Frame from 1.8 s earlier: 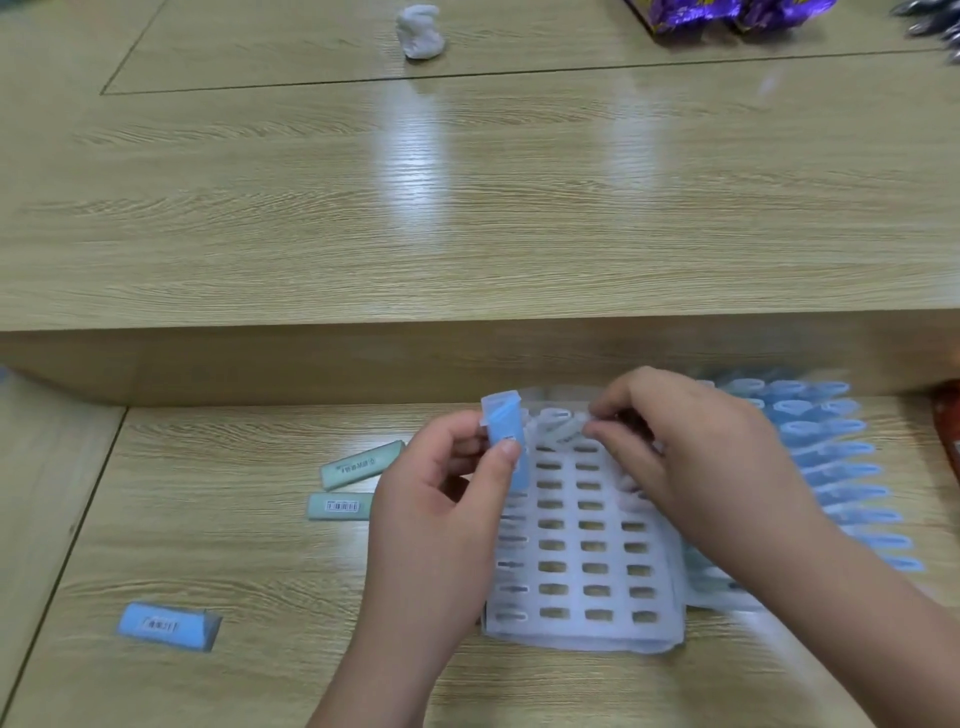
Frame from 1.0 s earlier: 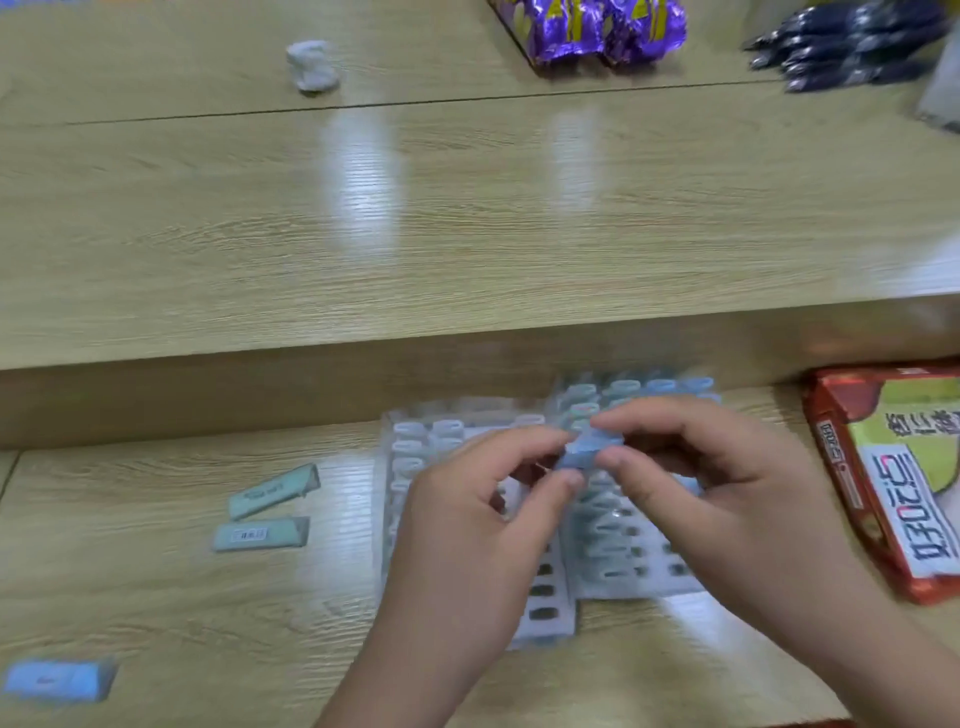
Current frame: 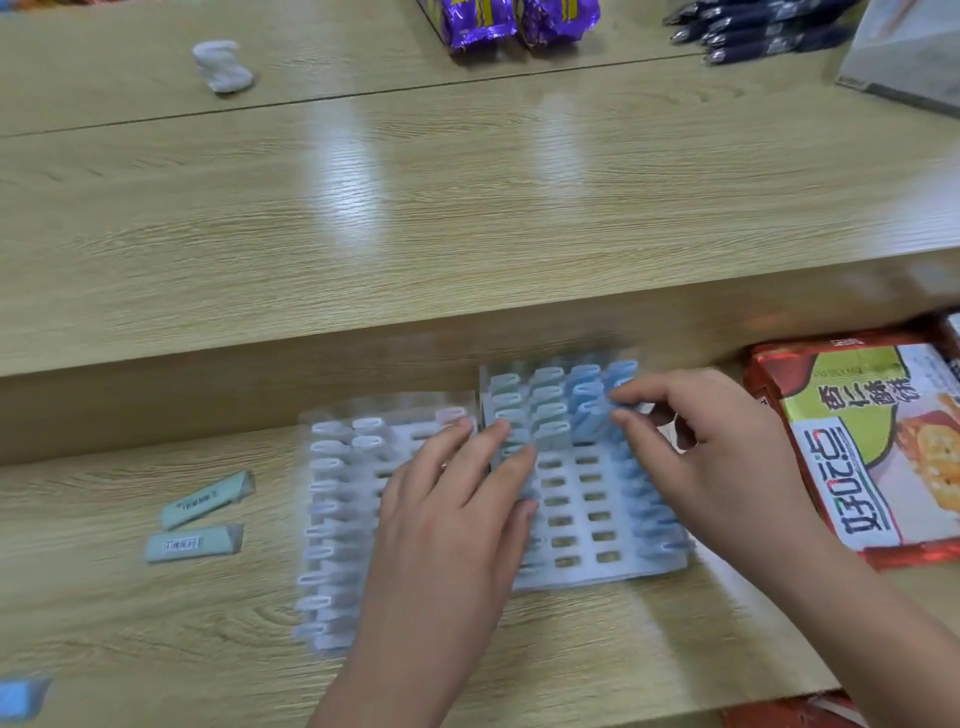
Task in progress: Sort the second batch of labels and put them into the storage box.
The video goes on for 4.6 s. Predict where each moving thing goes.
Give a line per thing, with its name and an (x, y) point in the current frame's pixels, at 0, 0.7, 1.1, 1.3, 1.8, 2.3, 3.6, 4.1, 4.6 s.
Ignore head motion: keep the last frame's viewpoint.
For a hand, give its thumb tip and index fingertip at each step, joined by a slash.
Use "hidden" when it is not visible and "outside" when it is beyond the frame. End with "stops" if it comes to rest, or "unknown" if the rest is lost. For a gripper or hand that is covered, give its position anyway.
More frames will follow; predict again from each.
green label: (206, 500) (206, 500) (206, 500) (208, 493) (165, 440) (591, 440) (567, 442) hidden hidden
green label: (194, 543) (194, 543) (194, 543) (217, 539) (93, 544) (467, 487) hidden hidden hidden
blue label: (15, 698) (15, 698) (15, 698) (15, 698) (15, 698) (15, 698) (15, 698) (15, 698) (48, 688)
left hand: (525, 500)/(525, 456) (407, 517)/(412, 461) (135, 584)/(136, 548) (207, 557)/(205, 537) (105, 538)/(115, 508) (470, 499)/(469, 469) (552, 476)/(557, 466) (460, 475)/(462, 454) outside
right hand: (621, 419)/(615, 400) (546, 445)/(541, 416) (202, 493)/(163, 471) (225, 472)/(224, 464) (195, 439)/(165, 426) (642, 435)/(635, 400) (586, 448)/(574, 440) (554, 451)/(516, 432) outside

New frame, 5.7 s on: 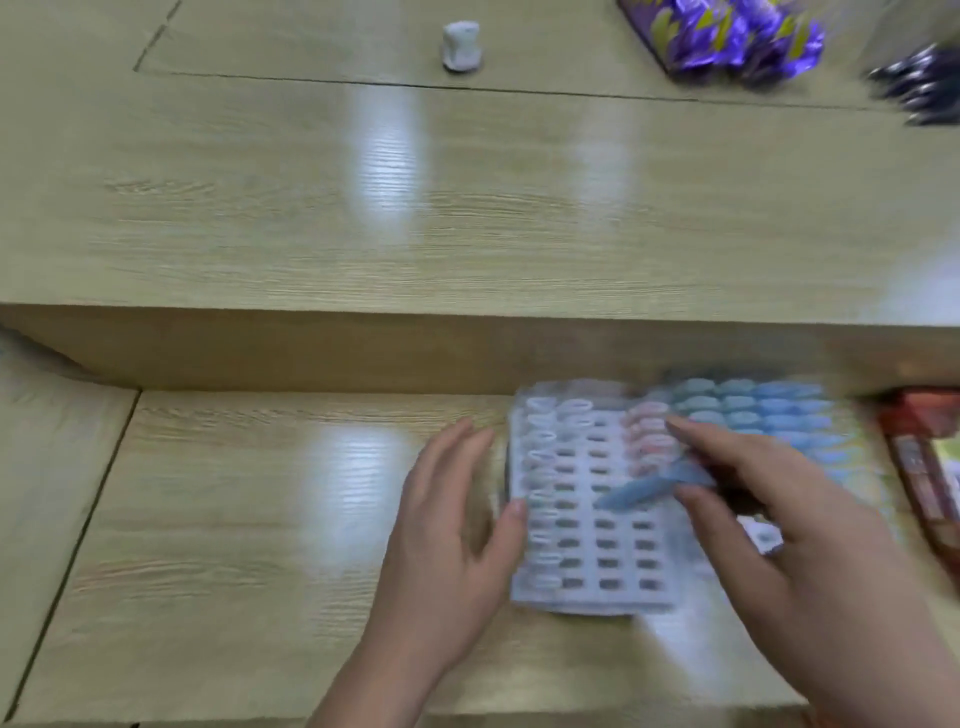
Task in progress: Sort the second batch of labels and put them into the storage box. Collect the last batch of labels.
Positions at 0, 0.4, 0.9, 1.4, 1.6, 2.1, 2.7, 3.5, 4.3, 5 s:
blue label: (654, 486) (898, 463) (835, 446) (814, 441) (812, 443) (844, 447) hidden hidden hidden hidden
left hand: (515, 503)/(498, 425) (706, 501)/(672, 418) (772, 521)/(717, 431) (759, 510)/(717, 427) (759, 509)/(721, 426) (769, 513)/(702, 418) outside unknown
right hand: (680, 493)/(664, 426) outside (861, 447)/(860, 436) (845, 447)/(828, 444) (854, 453)/(824, 451) (852, 525)/(801, 487) outside outside outside outside

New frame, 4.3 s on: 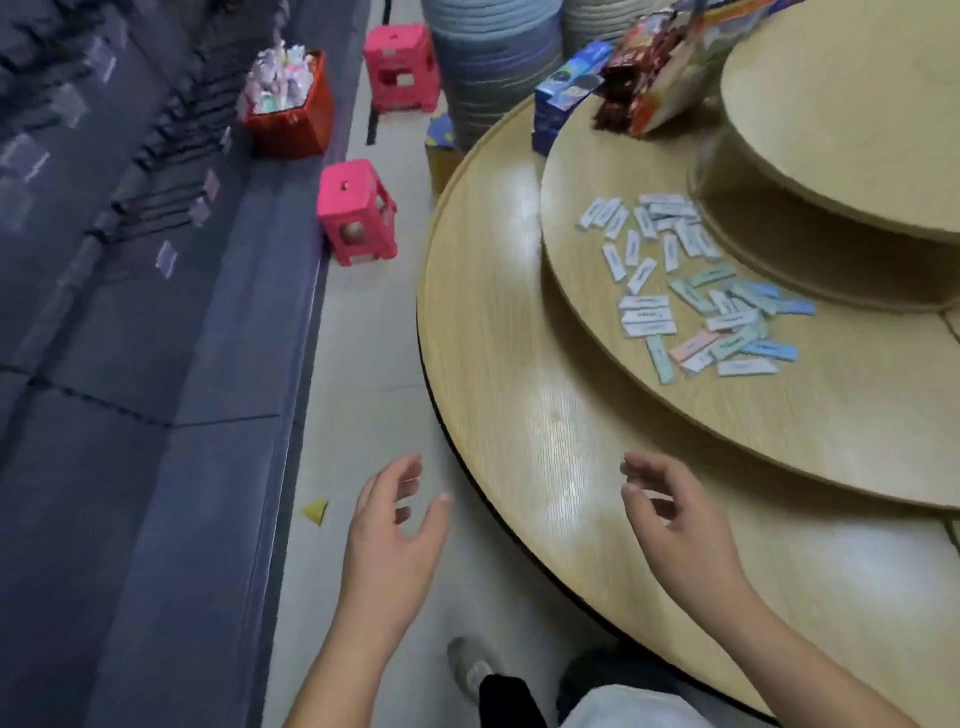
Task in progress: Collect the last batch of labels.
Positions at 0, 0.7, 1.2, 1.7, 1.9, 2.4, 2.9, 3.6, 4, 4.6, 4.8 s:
bunch of mostly white labels: (672, 219) (672, 219) (672, 219) (678, 211) (683, 214) (685, 220) (698, 195) (714, 205) (714, 217) (716, 240) (717, 242)
left hand: (439, 496)/(425, 455) (586, 254)/(571, 189) (639, 247)/(628, 199) (694, 231)/(678, 182) (697, 239)/(683, 190) (665, 225)/(669, 215) (707, 201)/(706, 199) (738, 215)/(744, 210) (727, 230)/(733, 217) (721, 254)/(730, 241) (721, 255)/(729, 240)
right hand: (627, 488)/(621, 463) (627, 346)/(702, 334) (624, 290)/(700, 313) (643, 241)/(715, 244) (648, 241)/(710, 240) (691, 244)/(706, 252) (712, 211)/(702, 215) (677, 235)/(728, 208) (689, 319)/(776, 283) (692, 313)/(726, 284) (701, 299)/(733, 287)

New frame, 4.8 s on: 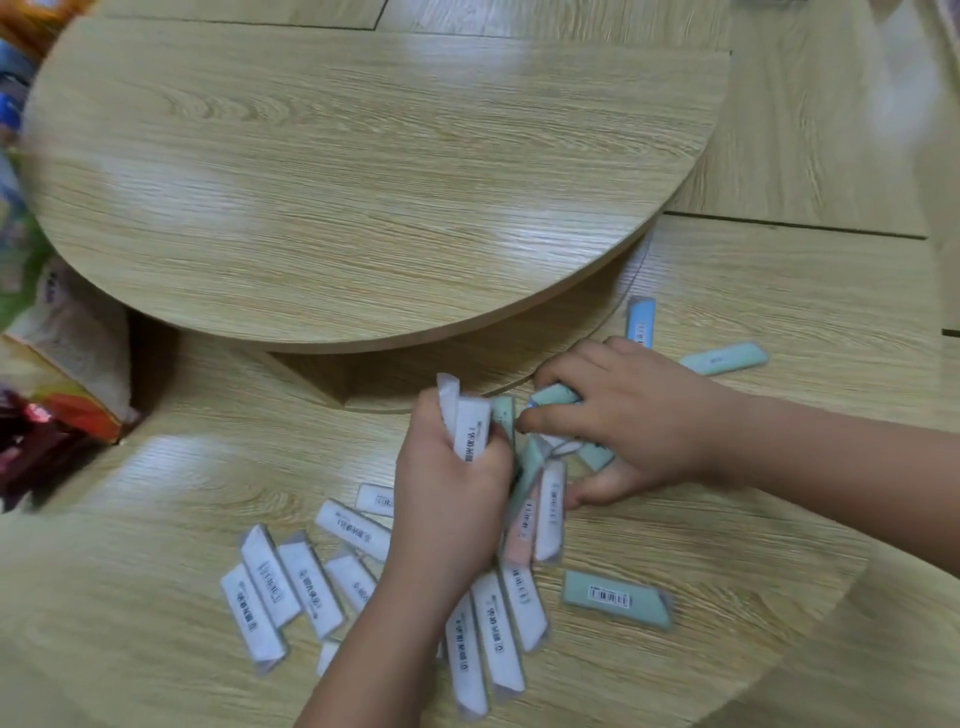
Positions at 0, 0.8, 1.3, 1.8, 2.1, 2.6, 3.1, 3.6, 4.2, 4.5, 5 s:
bunch of mostly white labels: (466, 426) (459, 420) (495, 404) (491, 424) (513, 430) (491, 429) (424, 459) (339, 510) (347, 515) (327, 524) (294, 527)
handful of mixed pastel labels: (567, 425) (567, 393) (547, 368) (519, 397) (542, 417) (518, 414) (454, 440) hidden hidden hidden hidden
bunch of blue and green labels: hidden (697, 364) (697, 364) (697, 364) (697, 364) (710, 340) (700, 371) (634, 343) (672, 394) (587, 461) (539, 460)
left hand: (494, 432)/(485, 417) (497, 407)/(483, 393) (533, 367)/(541, 339) (562, 399)/(528, 365) (579, 414)/(544, 376) (562, 423)/(526, 374) (498, 456)/(452, 396) (399, 501)/(369, 443) (408, 511)/(380, 455) (392, 524)/(371, 472) (353, 515)/(327, 470)
right hand: (559, 495)/(531, 416) (569, 409)/(554, 372) (552, 383)/(528, 317) (585, 422)/(583, 327) (650, 411)/(628, 334) (715, 344)/(701, 334) (691, 385)/(704, 376) (638, 349)/(626, 320) (667, 411)/(676, 396) (569, 472)/(605, 449) (523, 490)/(565, 445)

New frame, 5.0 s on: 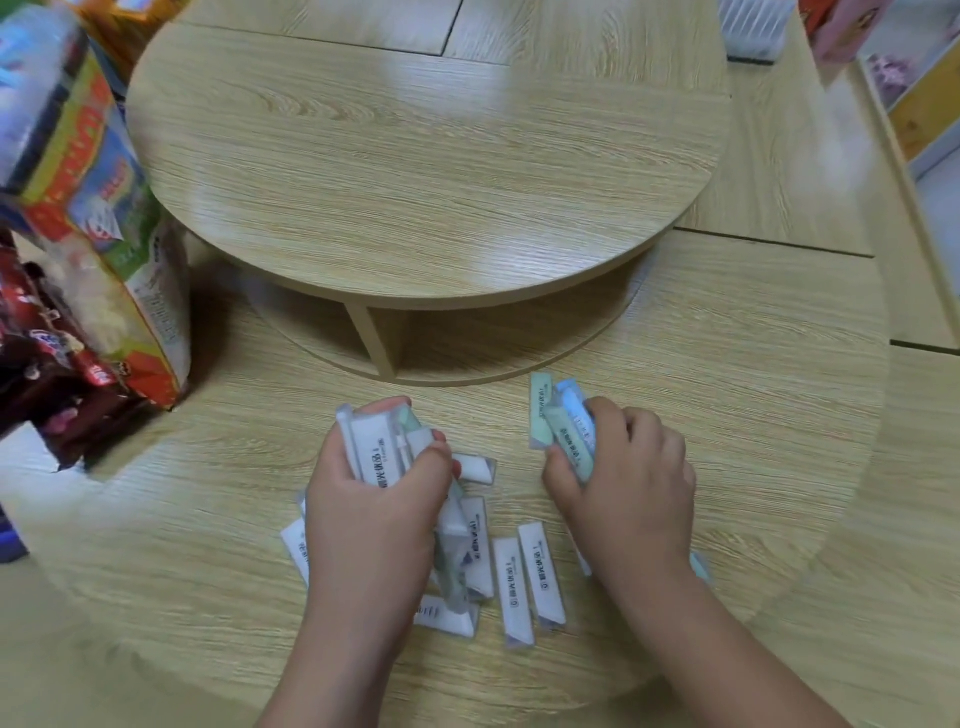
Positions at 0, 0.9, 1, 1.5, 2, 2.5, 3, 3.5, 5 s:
bunch of mostly white labels: (390, 456) (384, 466) (377, 467) (353, 483) (380, 475) (257, 512) (266, 554) (304, 515) outside
bunch of blue and green labels: (571, 426) (538, 365) (518, 376) (497, 398) (490, 397) (453, 407) (401, 453) (368, 449) outside
left hand: (448, 442)/(417, 409) (439, 453)/(411, 417) (437, 455)/(403, 415) (410, 468)/(376, 431) (425, 472)/(412, 454) (322, 490)/(288, 447) (321, 546)/(306, 519) (354, 514)/(339, 507) outside
right hand: (557, 453)/(593, 415) (569, 382)/(563, 357) (555, 398)/(547, 370) (489, 439)/(527, 388) (513, 420)/(533, 396) (453, 423)/(460, 407) (366, 499)/(413, 423) (381, 462)/(391, 438) outside

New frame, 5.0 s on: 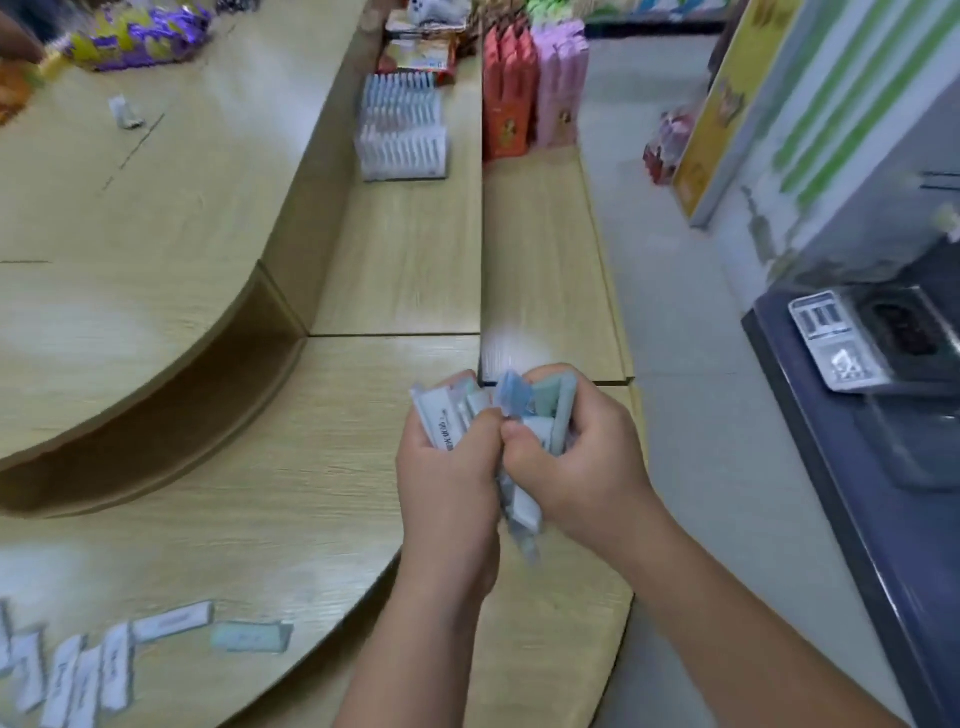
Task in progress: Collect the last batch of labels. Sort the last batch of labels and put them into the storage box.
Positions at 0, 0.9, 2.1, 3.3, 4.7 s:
bunch of mostly white labels: (456, 423) (602, 149) (354, 207) (356, 242) (376, 154)
bunch of blue and green labels: (538, 405) (647, 129) (355, 190) (353, 202) (364, 147)
white label: hidden hidden hidden (348, 246) (379, 107)
white label: hidden hidden hidden (365, 224) (377, 110)
left hand: (502, 419)/(493, 398) (631, 137)/(618, 132) (352, 191)/(336, 201) (350, 229)/(342, 251) (381, 116)/(374, 99)
right hand: (504, 428)/(509, 409) (640, 125)/(642, 126) (364, 185)/(344, 185) (361, 222)/(352, 222) (378, 111)/(371, 102)

